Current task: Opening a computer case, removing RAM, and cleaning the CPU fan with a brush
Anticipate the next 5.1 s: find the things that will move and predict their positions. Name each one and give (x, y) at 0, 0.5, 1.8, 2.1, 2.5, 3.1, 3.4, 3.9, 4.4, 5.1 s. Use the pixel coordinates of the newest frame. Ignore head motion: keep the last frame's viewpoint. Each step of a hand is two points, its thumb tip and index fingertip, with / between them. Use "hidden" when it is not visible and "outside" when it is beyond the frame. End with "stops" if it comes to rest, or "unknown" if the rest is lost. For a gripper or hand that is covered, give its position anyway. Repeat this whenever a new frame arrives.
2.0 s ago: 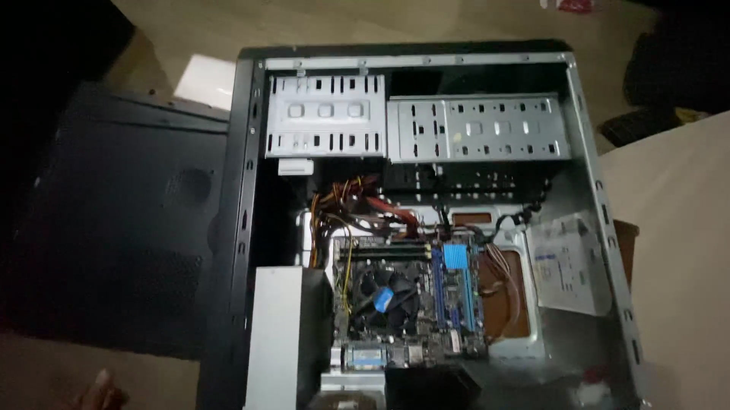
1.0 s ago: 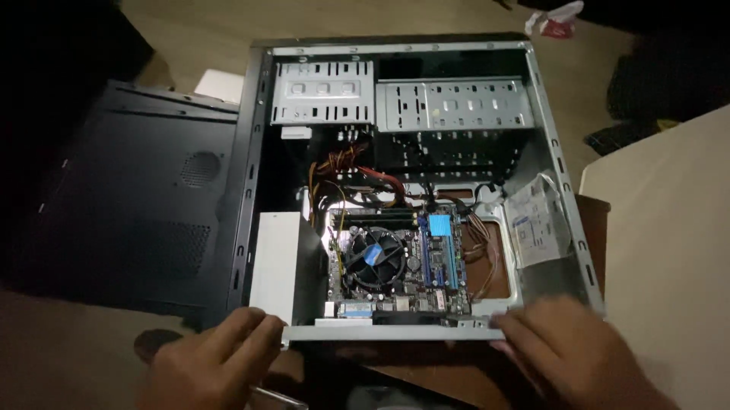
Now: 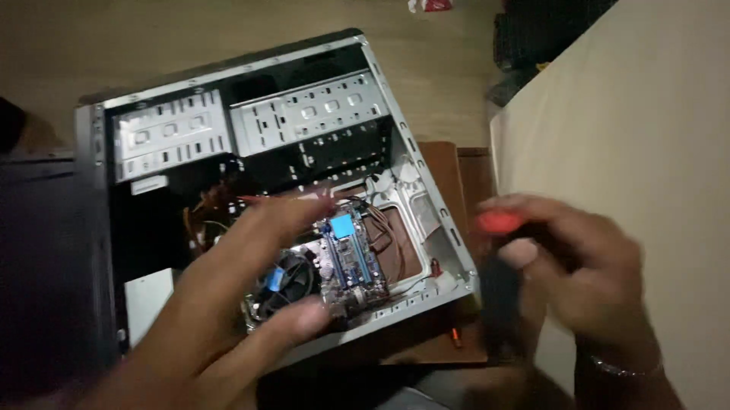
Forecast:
red and black screwdriver: (500, 273) (454, 190) hidden hidden hidden hidden hidden hidden hidden hidden
coiled black SATA cable: (321, 176) (321, 176) (321, 176) (321, 176) (321, 176) (321, 176) (321, 176) (321, 176) (314, 201) (316, 193)
left hand: (322, 313)/(346, 212) (233, 386)/(242, 355) (251, 282)/(240, 272) (271, 256)/(259, 250) (294, 230)/(281, 232) (321, 215)/(304, 225) (307, 201)/(299, 206) (311, 211)/(300, 223) (310, 216)/(302, 224) (303, 206)/(295, 217)
right hand: (502, 255)/(498, 214) (453, 197)/(453, 194) (208, 326)/(182, 285) (148, 276)/(94, 258) (241, 279)/(198, 221) (289, 212)/(270, 161) (349, 207)/(351, 210) (336, 209)/(334, 206) (342, 212)/(345, 214) (327, 203)/(333, 211)

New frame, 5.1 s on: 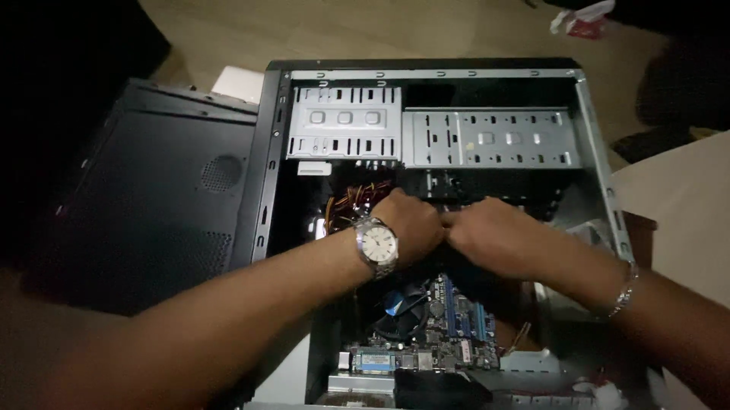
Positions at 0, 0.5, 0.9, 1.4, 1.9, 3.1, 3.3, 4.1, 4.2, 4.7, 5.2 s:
coiled black SATA cable: (445, 219) (612, 165) (548, 181) (467, 135) (488, 144) (454, 144) (440, 134) (381, 107) (395, 114) (386, 117) (401, 180)
coiled black SATA cable: (547, 212) (522, 222) (502, 229) (479, 238) (483, 220) (505, 160) (506, 179) (509, 161) (510, 164) (511, 168) (515, 231)
left hand: (425, 227)/(414, 235) (523, 248)/(525, 180) (516, 203)/(535, 180) (465, 151)/(474, 140) (479, 169)/(482, 139) (516, 178)/(476, 149) (508, 165)/(471, 139) (446, 108)/(440, 114) (465, 116)/(462, 120) (470, 141)/(466, 125) (489, 237)/(481, 222)
right hand: (461, 234)/(464, 245) (678, 118)/(649, 142) (655, 110)/(603, 123) (487, 246)/(484, 246) (485, 236)/(489, 236) (519, 99)/(506, 103) (500, 125)/(492, 121) (482, 156)/(476, 150) (483, 155)/(481, 147) (491, 170)/(501, 157) (494, 253)/(507, 228)

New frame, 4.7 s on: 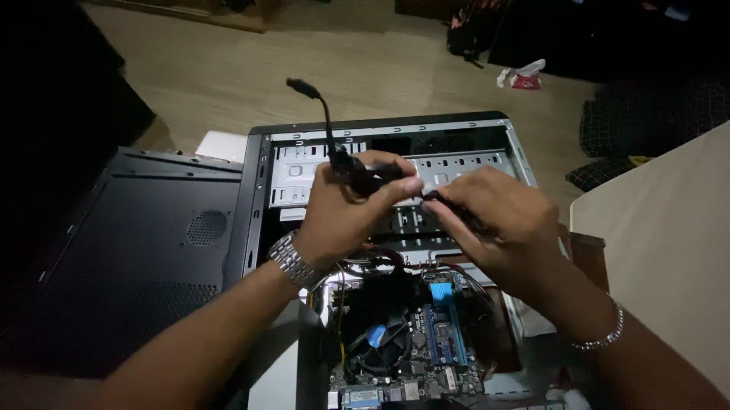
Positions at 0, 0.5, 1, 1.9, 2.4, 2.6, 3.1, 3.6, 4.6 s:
coiled black SATA cable: (348, 169) (363, 219) (344, 266) (309, 360) (297, 344) (290, 338) (283, 337) (289, 329) (293, 328)
coiled black SATA cable: (451, 205) (456, 256) (433, 275) (397, 342) (398, 342) (401, 346) (399, 341) (400, 333) (405, 336)
left hand: (414, 186)/(412, 173) (436, 263)/(429, 251) (375, 287)/(418, 276) (378, 357)/(377, 338) (372, 353)/(375, 340) (392, 362)/(391, 342) (384, 358)/(375, 343) (377, 344)/(379, 333) (378, 345)/(388, 331)
right hand: (435, 207)/(441, 197) (444, 277)/(452, 255) (452, 283)/(443, 275) (413, 360)/(410, 330) (417, 362)/(414, 344) (405, 380)/(402, 349) (422, 356)/(424, 341) (429, 345)/(420, 335) (441, 346)/(431, 340)

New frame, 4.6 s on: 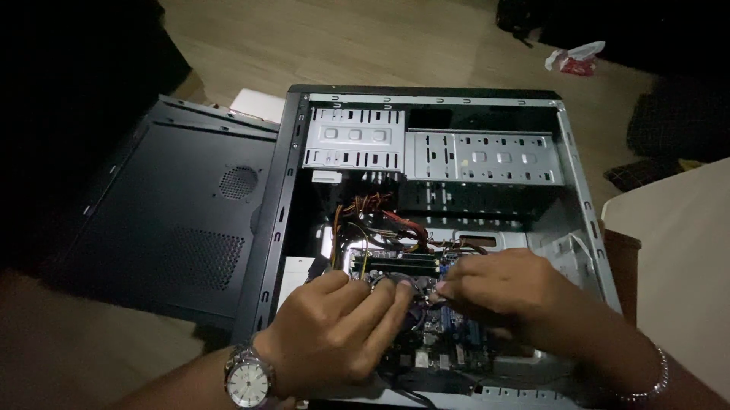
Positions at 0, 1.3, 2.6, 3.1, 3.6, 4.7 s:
coiled black SATA cable: (317, 278) (291, 233) (365, 326) (379, 317) (373, 319) (369, 317)
coiled black SATA cable: (424, 296) (203, 237) stops
left hand: (397, 302)/(407, 290) (285, 241)/(287, 227) (367, 333)/(360, 318) (367, 331)/(366, 312) (358, 322)/(357, 310) (353, 319)/(349, 309)
right hand: (458, 310)/(449, 303) (408, 267)/(412, 190) (388, 287)/(380, 272) (393, 335)/(411, 325) (379, 342)/(420, 339) (397, 331)/(394, 321)

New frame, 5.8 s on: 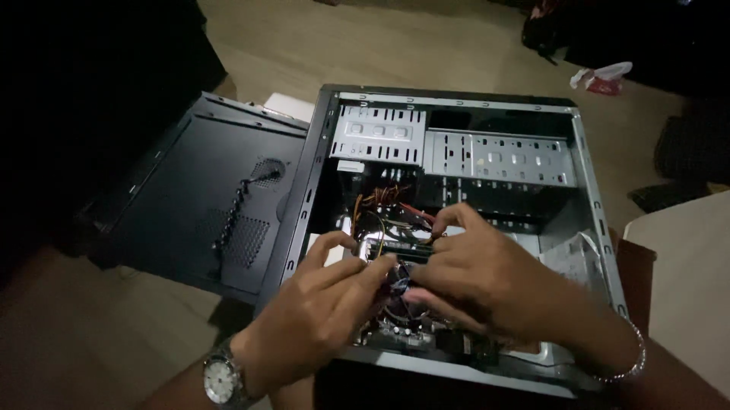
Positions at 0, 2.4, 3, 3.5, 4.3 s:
coiled black SATA cable: (399, 277) (261, 193) stops
left hand: (388, 289)/(389, 262) outside (433, 224)/(426, 229) (448, 212)/(448, 212) (458, 207)/(458, 210)
right hand: (408, 301)/(420, 302) (563, 377)/(551, 360) (500, 231)/(506, 243) (468, 264)/(481, 261) (381, 340)/(365, 334)

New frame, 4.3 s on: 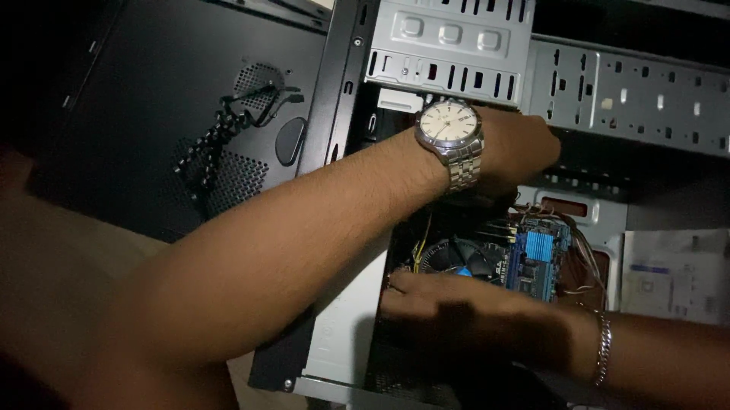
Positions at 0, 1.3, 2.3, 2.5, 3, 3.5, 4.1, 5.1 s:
yellow and black power cable: (420, 251) (675, 196) outside (729, 235) outside outside outside outside
left hand: (530, 166)/(525, 168) (645, 199)/(623, 214) (674, 235)/(670, 227) (674, 241)/(665, 227) (718, 238)/(693, 248) (727, 218)/(703, 226) (714, 198)/(727, 192) (729, 216)/(690, 233)
right hand: (402, 319)/(383, 305) (700, 239)/(689, 201) (719, 248)/outside (709, 253)/outside outside outside outside outside

